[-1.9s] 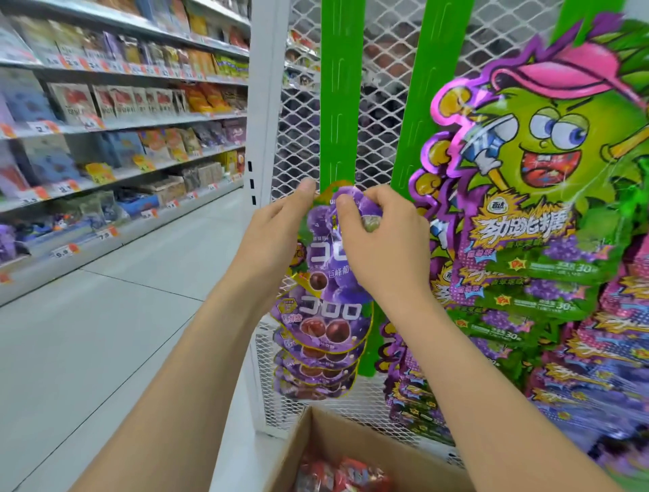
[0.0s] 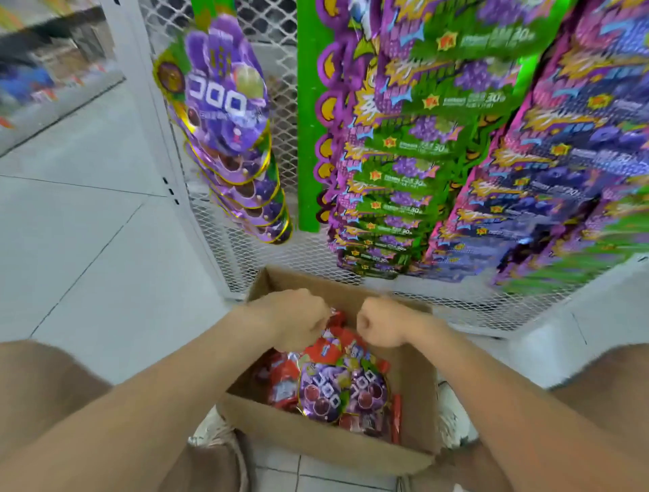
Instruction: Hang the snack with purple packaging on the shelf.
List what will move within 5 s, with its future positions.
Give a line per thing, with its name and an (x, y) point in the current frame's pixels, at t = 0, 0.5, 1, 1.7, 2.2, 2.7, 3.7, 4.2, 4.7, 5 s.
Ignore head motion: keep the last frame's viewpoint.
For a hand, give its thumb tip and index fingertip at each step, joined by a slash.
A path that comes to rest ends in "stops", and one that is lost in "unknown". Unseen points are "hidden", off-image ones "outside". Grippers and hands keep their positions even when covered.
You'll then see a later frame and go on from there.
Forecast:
purple grape candy pouch: (321, 391) (321, 392) (297, 335) (229, 149) outside outside (177, 23) stops
purple grape candy pouch: (367, 385) (367, 385) (367, 385) (367, 385) (367, 385) (367, 385) (367, 385) (341, 380) (327, 351) (301, 278)
right hand: (370, 327)/(377, 341) (322, 398)/(343, 364) (289, 343)/(300, 336) (263, 134)/(260, 143) outside/(287, 29) outside (356, 349)/(370, 352) (344, 387)/(359, 359) (335, 341)/(347, 351) (316, 258)/(313, 253)

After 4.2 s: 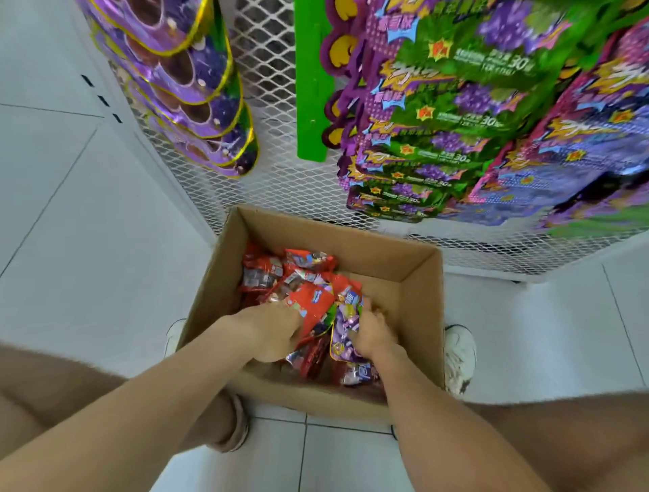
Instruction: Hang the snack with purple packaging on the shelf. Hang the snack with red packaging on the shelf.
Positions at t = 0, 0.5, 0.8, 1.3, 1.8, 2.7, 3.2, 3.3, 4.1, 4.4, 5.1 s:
purple grape candy pouch: (347, 330) (334, 308) (305, 230) hidden hidden outside outside stops
red candy packet: (357, 373) (357, 373) (357, 373) hidden hidden hidden hidden hidden (342, 364) (336, 319) (392, 235)
red candy packet: (307, 306) (307, 306) (307, 306) (307, 306) (307, 306) (307, 306) (307, 306) (307, 306) (305, 305) (282, 339) (286, 331)
green plastic hanging strip: (310, 81) (310, 81) (310, 81) (310, 81) (310, 81) (310, 81) (310, 81) (310, 81) (310, 81) (310, 81) outside
right hand: (350, 337)/(366, 306) (342, 294)/(357, 304) (325, 197)/(321, 189) unknown

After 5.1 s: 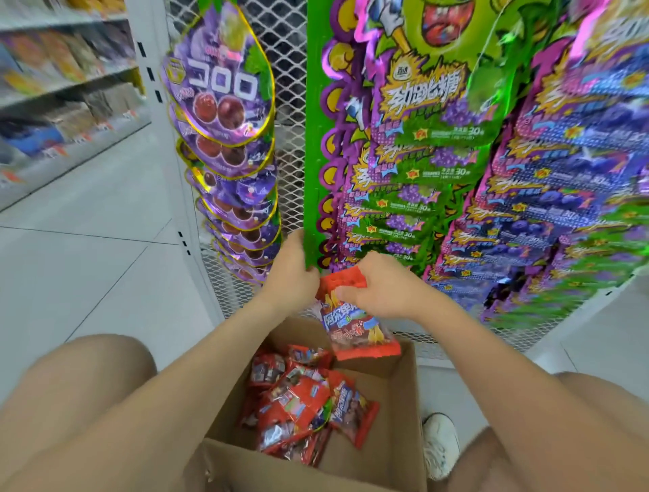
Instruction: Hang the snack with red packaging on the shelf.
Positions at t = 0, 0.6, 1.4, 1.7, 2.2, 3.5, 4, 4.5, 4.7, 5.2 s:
red candy packet: (355, 317) (371, 325) (345, 329) (314, 342) (311, 345) (323, 372) (321, 344) (321, 352) stops
green plastic hanging strip: (315, 132) (323, 110) (298, 146) (295, 148) (299, 175) (316, 199) (322, 188) stops
left hand: (310, 267)/(306, 232) (323, 224)/(309, 216) (299, 255)/(284, 247) (288, 277)/(266, 299) (289, 300)/(271, 317) (303, 305)/(298, 321) (301, 291)/(305, 304) (312, 309)/(313, 326) stops
right hand: (337, 290)/(372, 295) (353, 294)/(385, 292) (339, 293)/(346, 301) (310, 308)/(336, 322) (303, 311)/(319, 333) (311, 333)/(320, 345) (320, 304)/(321, 319) (319, 314)/(318, 323) (317, 315)/(321, 323) (313, 312)/(324, 319)

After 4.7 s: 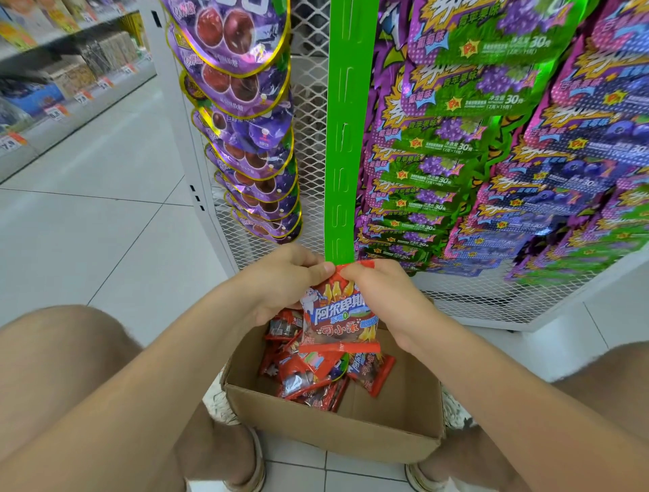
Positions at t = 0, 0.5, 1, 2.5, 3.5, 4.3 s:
red candy packet: (340, 309) (342, 311) (341, 306) (331, 249) stops
red candy packet: (369, 370) (369, 370) (369, 370) (361, 371) (344, 287) (370, 252)
red candy packet: (307, 369) (307, 369) (307, 369) (320, 356) (304, 365) (304, 365)
green plastic hanging strip: (345, 137) (343, 138) (332, 137) (333, 181) (333, 181) (343, 70)
left hand: (332, 268)/(334, 285) (334, 268)/(329, 284) (326, 267)/(322, 275) (317, 356)/(318, 358) (324, 234)/(330, 241) (340, 203)/(330, 226)
right hand: (339, 269)/(343, 278) (334, 267)/(343, 275) (336, 265)/(344, 285) (357, 379)/(377, 353) (342, 254)/(340, 242) (356, 230)/(350, 228)

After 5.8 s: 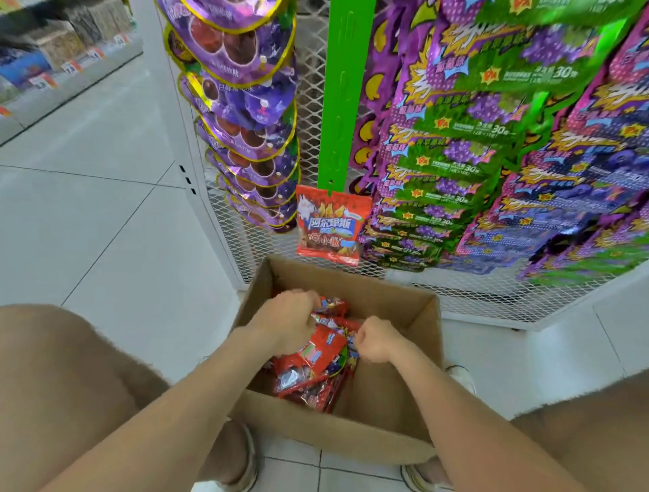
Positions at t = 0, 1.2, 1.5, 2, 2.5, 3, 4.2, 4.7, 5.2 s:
red candy packet: hidden (333, 328) (342, 279) (359, 238) (352, 240) (344, 235) (332, 212) (343, 206) (343, 206)
red candy packet: (308, 359) (308, 359) (308, 359) (308, 359) (308, 359) (308, 359) (308, 359) (299, 367) (294, 345)
green plastic hanging strip: (342, 101) (342, 101) (342, 101) (351, 5) (361, 4) (352, 7) (357, 131) stops
left hand: (309, 317)/(316, 309) (324, 304)/(325, 307) (328, 234)/(329, 253) (327, 172)/(325, 147) (330, 180)/(342, 196) (334, 182)/(334, 211) (307, 234)/(309, 178) unknown
right hand: (363, 344)/(365, 352) (322, 322)/(346, 326) (342, 255)/(337, 229) (364, 210)/(363, 192) (358, 201)/(353, 183) (361, 207)/(355, 176) (333, 283)/(334, 279) (336, 374)/(327, 354) (308, 355)/(302, 358)

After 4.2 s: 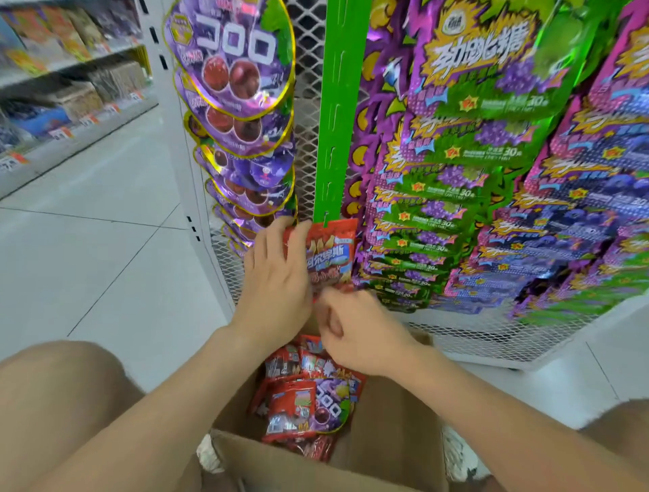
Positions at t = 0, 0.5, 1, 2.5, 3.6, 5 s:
red candy packet: (290, 410) (296, 412) (292, 390) (342, 255) (339, 265) (357, 225)
green plastic hanging strip: (338, 117) (338, 117) (338, 117) (338, 117) (344, 70) (359, 163)
right hand: (327, 326)/(328, 323) (333, 419)/(324, 398) (304, 399)/(298, 402) (359, 221)/(353, 229) (361, 217)/(400, 249) (316, 415)/(327, 406)

